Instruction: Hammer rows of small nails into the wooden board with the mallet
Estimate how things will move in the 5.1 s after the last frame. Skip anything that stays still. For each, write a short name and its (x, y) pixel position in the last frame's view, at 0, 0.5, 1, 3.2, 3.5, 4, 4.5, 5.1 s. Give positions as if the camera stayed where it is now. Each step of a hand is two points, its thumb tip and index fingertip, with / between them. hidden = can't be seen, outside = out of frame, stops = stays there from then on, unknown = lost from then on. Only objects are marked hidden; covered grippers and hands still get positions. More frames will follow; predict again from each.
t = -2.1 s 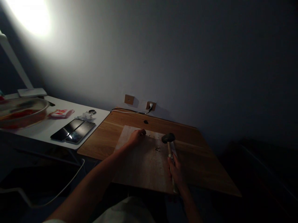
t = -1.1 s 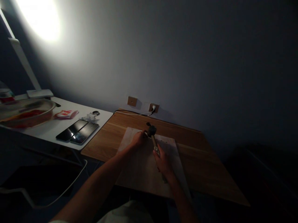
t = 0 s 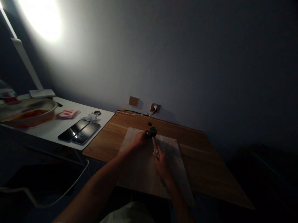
black rubber mallet with pale handle: (156, 147) (172, 157) (175, 159) (168, 157) (156, 148) (154, 147) stops
left hand: (147, 138)/(149, 134) (152, 141)/(154, 136) (163, 154)/(165, 154) (142, 137)/(146, 134) stops
right hand: (153, 151)/(154, 145) (170, 161)/(170, 155) (173, 164)/(172, 157) (166, 161)/(166, 155) (153, 152)/(155, 146) (152, 150)/(153, 145) stops

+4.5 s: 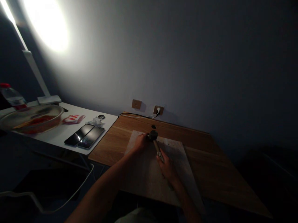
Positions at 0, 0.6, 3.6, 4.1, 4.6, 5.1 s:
black rubber mallet with pale handle: (158, 151) (158, 151) (183, 166) (184, 166) (174, 159) (157, 148)
right hand: (157, 155)/(157, 148) (157, 155)/(157, 147) (182, 170)/(180, 165) (182, 170)/(181, 165) (173, 164)/(174, 158) (154, 151)/(155, 145)

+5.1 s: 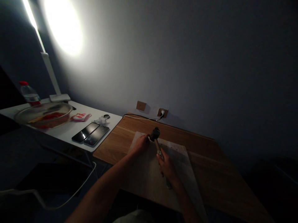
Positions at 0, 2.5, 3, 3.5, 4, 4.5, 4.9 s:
black rubber mallet with pale handle: (159, 150) hidden hidden hidden (156, 150) (155, 151) (178, 172)
small nail: hidden (167, 158) (148, 137) (147, 139) stops
left hand: (147, 141)/(151, 139) (165, 163)/(166, 165) (146, 138)/(149, 140) (143, 141)/(147, 139) (143, 141)/(147, 135) stops

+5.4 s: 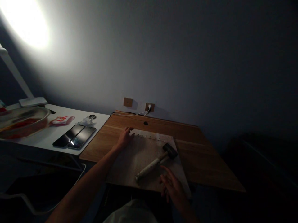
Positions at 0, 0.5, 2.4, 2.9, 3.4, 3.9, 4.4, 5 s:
left hand: (132, 135)/(134, 130) (144, 178)/(152, 158) outside/(156, 187) outside/(154, 192) outside/(154, 189) outside/(154, 188) outside/(156, 191) outside/(154, 181)
right hand: (161, 173)/(160, 167) (155, 178)/(161, 158) (148, 205)/(156, 171) (144, 207)/(154, 171) (147, 213)/(156, 175) (152, 207)/(159, 173) (148, 202)/(157, 170) (148, 206)/(156, 169)

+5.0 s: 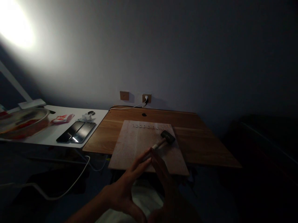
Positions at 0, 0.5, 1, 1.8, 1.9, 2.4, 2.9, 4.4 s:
pale square wooden board: (148, 144) (148, 144) (148, 144) (193, 144) (194, 144) (188, 144) (167, 145) (146, 150)
left hand: outside/(148, 159) (139, 173)/(144, 146) (124, 155)/(128, 153) (175, 161)/(178, 152) (177, 162)/(179, 153) (172, 155)/(172, 151) (142, 153)/(143, 153) (115, 157)/(119, 155)
right hand: (145, 182)/(151, 150) (150, 181)/(153, 148) (162, 171)/(163, 158) (227, 167)/(223, 162) (228, 171)/(221, 164) (232, 175)/(217, 165) unknown

